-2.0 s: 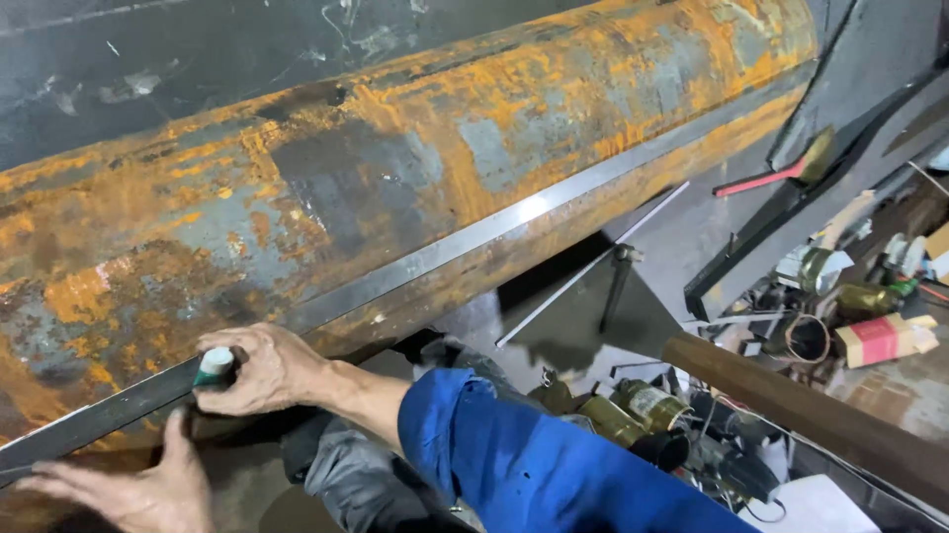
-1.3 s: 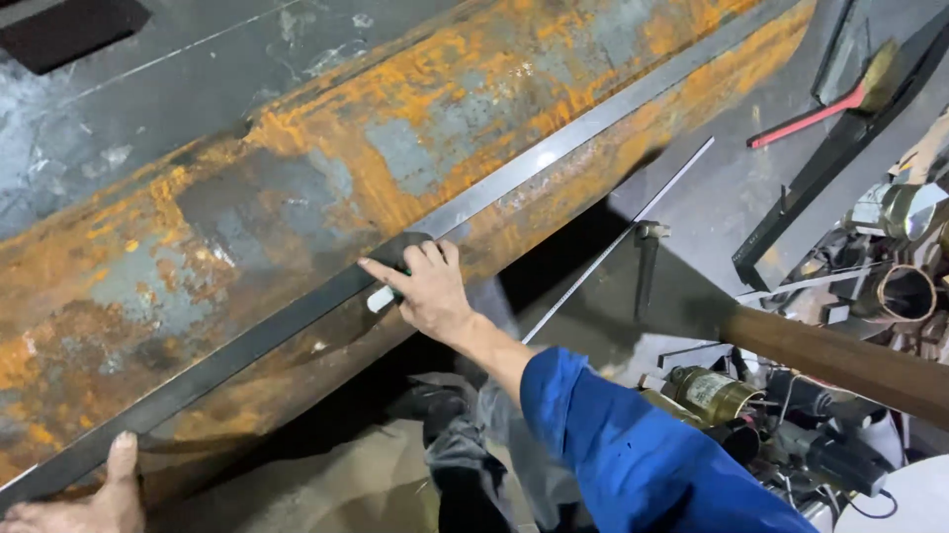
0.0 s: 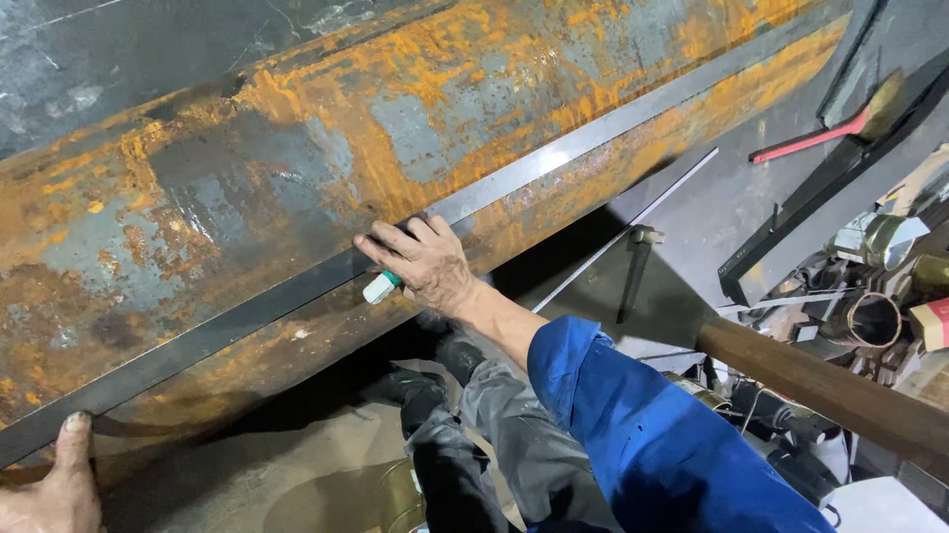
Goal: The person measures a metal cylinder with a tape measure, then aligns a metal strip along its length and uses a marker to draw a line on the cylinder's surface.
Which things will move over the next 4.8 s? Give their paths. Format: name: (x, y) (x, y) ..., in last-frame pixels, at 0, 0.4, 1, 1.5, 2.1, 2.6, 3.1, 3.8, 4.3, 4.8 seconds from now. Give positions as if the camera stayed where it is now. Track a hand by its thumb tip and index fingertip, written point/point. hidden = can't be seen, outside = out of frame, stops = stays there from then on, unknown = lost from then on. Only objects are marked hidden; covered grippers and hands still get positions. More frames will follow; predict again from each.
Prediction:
green and white marker pen: (383, 286) (383, 285) (390, 283) (341, 286) outside outside outside outside (4, 414) (88, 375)
long flat metal strip: (389, 246) (389, 243) (400, 240) (253, 310) outside outside outside outside (15, 433) (86, 396)
left hand: (75, 445)/(27, 459) (76, 442)/(20, 457) (101, 417)/(31, 433) (88, 410)/outside (81, 437)/outside (74, 433)/outside (45, 471)/outside (48, 472)/outside (72, 418)/outside (86, 403)/outside
right hand: (378, 267)/(358, 238) (379, 267)/(359, 241) (388, 265)/(365, 237) (312, 301)/(312, 288) outside outside outside outside (11, 428)/outside (80, 392)/(63, 385)

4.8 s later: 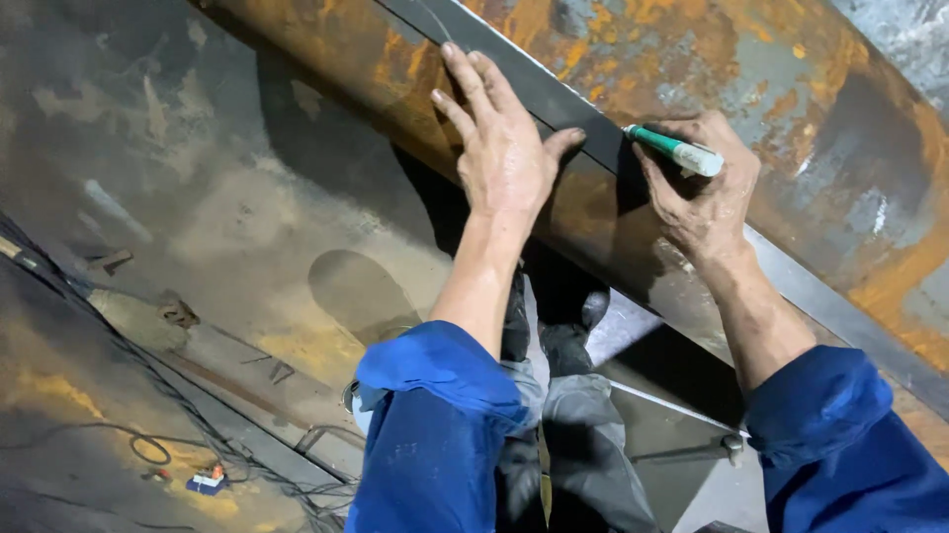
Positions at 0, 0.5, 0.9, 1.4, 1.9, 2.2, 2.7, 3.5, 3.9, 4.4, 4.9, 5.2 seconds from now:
green and white marker pen: (673, 148) (680, 156) (646, 124) (687, 161) (744, 207) (769, 228) (813, 264) (921, 331) (925, 328) (944, 328) (876, 278) (856, 269)
long flat metal strip: (608, 139) (625, 155) (597, 133) (631, 155) (682, 197) (705, 214) (736, 238) (814, 287) (827, 301) (854, 312) (793, 272) (776, 257)
left hand: (580, 134)/(470, 51) (580, 133)/(469, 51) (577, 132)/(467, 50) (580, 133)/(467, 49) (575, 133)/(467, 48) (568, 131)/(463, 44) (565, 134)/(466, 45) (552, 135)/(455, 51) (596, 150)/(494, 78) (810, 295)/(745, 229) (789, 293)/(743, 228) (768, 282)/(735, 228)
right hand: (638, 144)/(651, 131) (647, 150)/(661, 132) (616, 126)/(628, 113) (654, 154)/(670, 141) (708, 195)/(725, 184) (734, 213)/(750, 204) (778, 246)/(798, 236) (897, 335)/(892, 327) (899, 328)/(882, 322) (918, 327)/(896, 324) (850, 284)/(863, 266) (827, 270)/(842, 252)

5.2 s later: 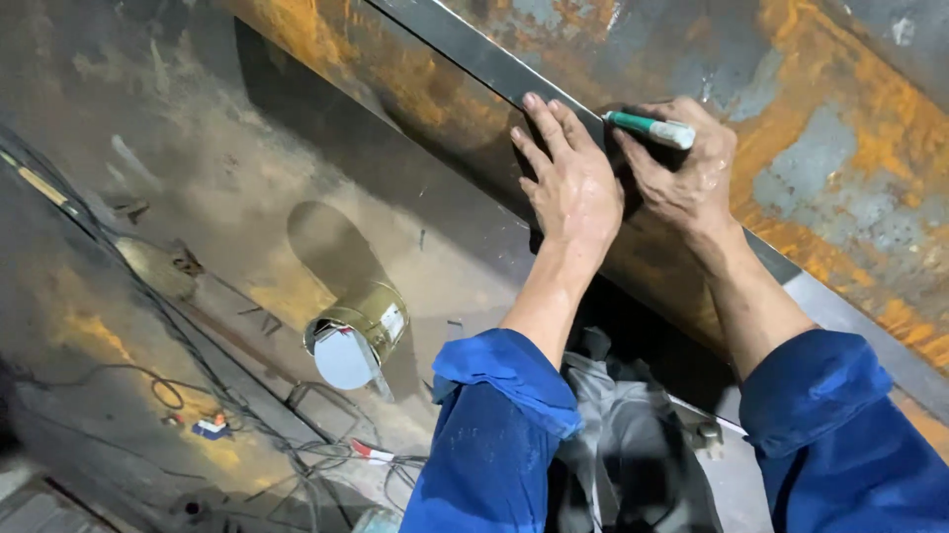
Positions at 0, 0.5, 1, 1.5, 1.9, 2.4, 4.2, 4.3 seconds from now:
green and white marker pen: (648, 127) (648, 139) (692, 172) (758, 227) (819, 270) (900, 332) outside outside
long flat metal strip: (601, 136) (606, 138) (638, 160) (683, 199) (700, 213) (673, 200) (810, 293) (812, 295)
left hand: (602, 169)/(549, 102) (592, 153)/(553, 99) (639, 168)/(551, 94) (638, 170)/(547, 93) (630, 170)/(543, 91) (618, 173)/(538, 88) unknown
right hand: (621, 130)/(631, 109) (620, 138)/(633, 123) (666, 170)/(677, 156) (727, 217)/(742, 205) (787, 258)/(803, 246) (865, 315)/(886, 305) (941, 392)/(928, 394) (942, 393)/(929, 391)

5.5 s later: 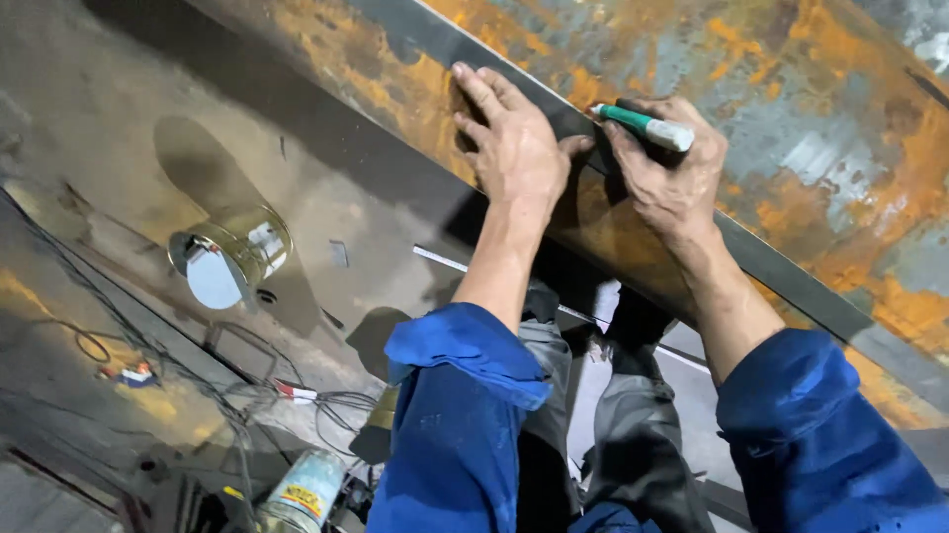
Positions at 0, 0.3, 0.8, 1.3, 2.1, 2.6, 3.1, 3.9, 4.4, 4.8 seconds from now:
green and white marker pen: (644, 124) (622, 123) (636, 141) (684, 180) (813, 275) (874, 317) (935, 346) (918, 320) (914, 318) (895, 317)
long flat metal strip: (581, 130) (567, 117) (580, 121) (614, 157) (631, 172) (650, 191) (704, 207) (727, 224) (696, 204) (678, 186)
left hand: (583, 143)/(475, 72) (578, 136)/(475, 65) (582, 132)/(478, 64) (587, 133)/(479, 63) (578, 137)/(473, 60) (572, 138)/(473, 61) (574, 140)/(473, 60) (774, 273)/(697, 203) (757, 266)/(677, 200) (782, 274)/(708, 203)
right hand: (612, 127)/(627, 107) (596, 126)/(602, 105) (612, 137)/(620, 126) (656, 172)/(667, 163) (783, 257)/(805, 248) (844, 298)/(870, 291) (904, 335)/(909, 326) (904, 317)/(891, 308) (898, 314)/(886, 306) (876, 313)/(895, 302)

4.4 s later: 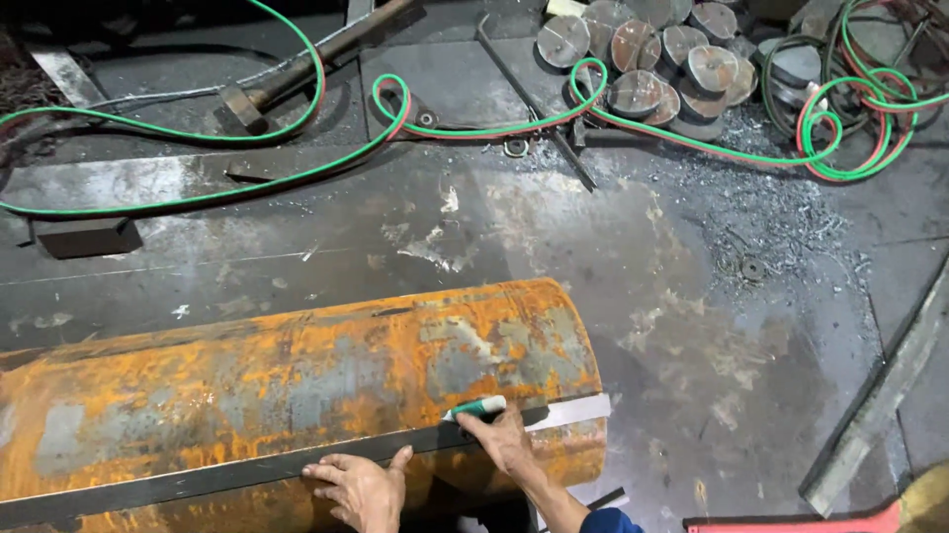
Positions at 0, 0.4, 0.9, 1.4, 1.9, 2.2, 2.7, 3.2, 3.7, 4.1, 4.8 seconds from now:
green and white marker pen: (474, 409) (450, 422) (438, 427) (427, 435) (446, 434) (451, 433) (473, 428) (521, 420) (569, 412) (593, 409) (620, 405)
long flat metal strip: (297, 463) (288, 460) (258, 471) (268, 473) (273, 468) (279, 468) (291, 465) (322, 457) (342, 456) (349, 455) (372, 451)
right hand: (459, 416)/(462, 415) (437, 430)/(442, 415) (422, 435)/(425, 419) (414, 441)/(414, 425) (432, 438)/(434, 426) (436, 436)/(438, 424) (460, 432)/(463, 417) (506, 423)/(509, 411) (554, 415)/(555, 402) (576, 410)/(579, 399) (603, 407)/(606, 397)

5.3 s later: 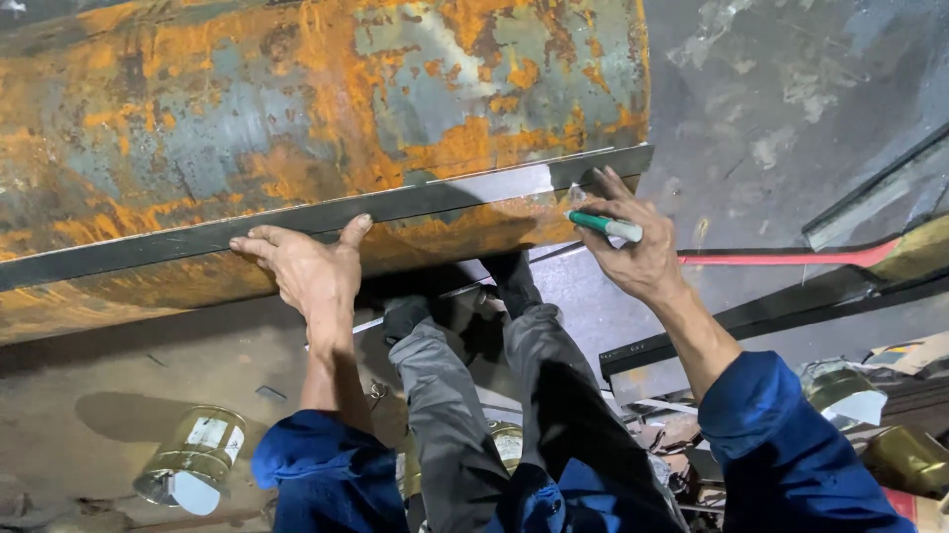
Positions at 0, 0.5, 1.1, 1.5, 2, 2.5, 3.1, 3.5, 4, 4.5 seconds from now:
green and white marker pen: (605, 225) (612, 206) (589, 182) (488, 177) (465, 182) (535, 175) (513, 180) (567, 174) (625, 168) (658, 161)
long flat metal strip: (334, 215) (321, 219) (298, 222) (285, 225) (276, 227) (286, 226) (298, 224) (289, 225) (308, 223) (325, 219)
left hand: (366, 223)/(244, 231) (471, 201)/(360, 209) (503, 186)/(381, 201) (470, 203)/(380, 200) (468, 187)/(380, 198) (496, 187)/(374, 203) stops
right hand: (581, 228)/(582, 206) (587, 220)/(588, 197) (558, 199)/(565, 174) (472, 194)/(469, 165) (457, 196)/(450, 171) (521, 187)/(520, 164) (507, 194)/(501, 167) (552, 178)/(550, 160) (601, 172)/(608, 157) (632, 164)/(641, 152)

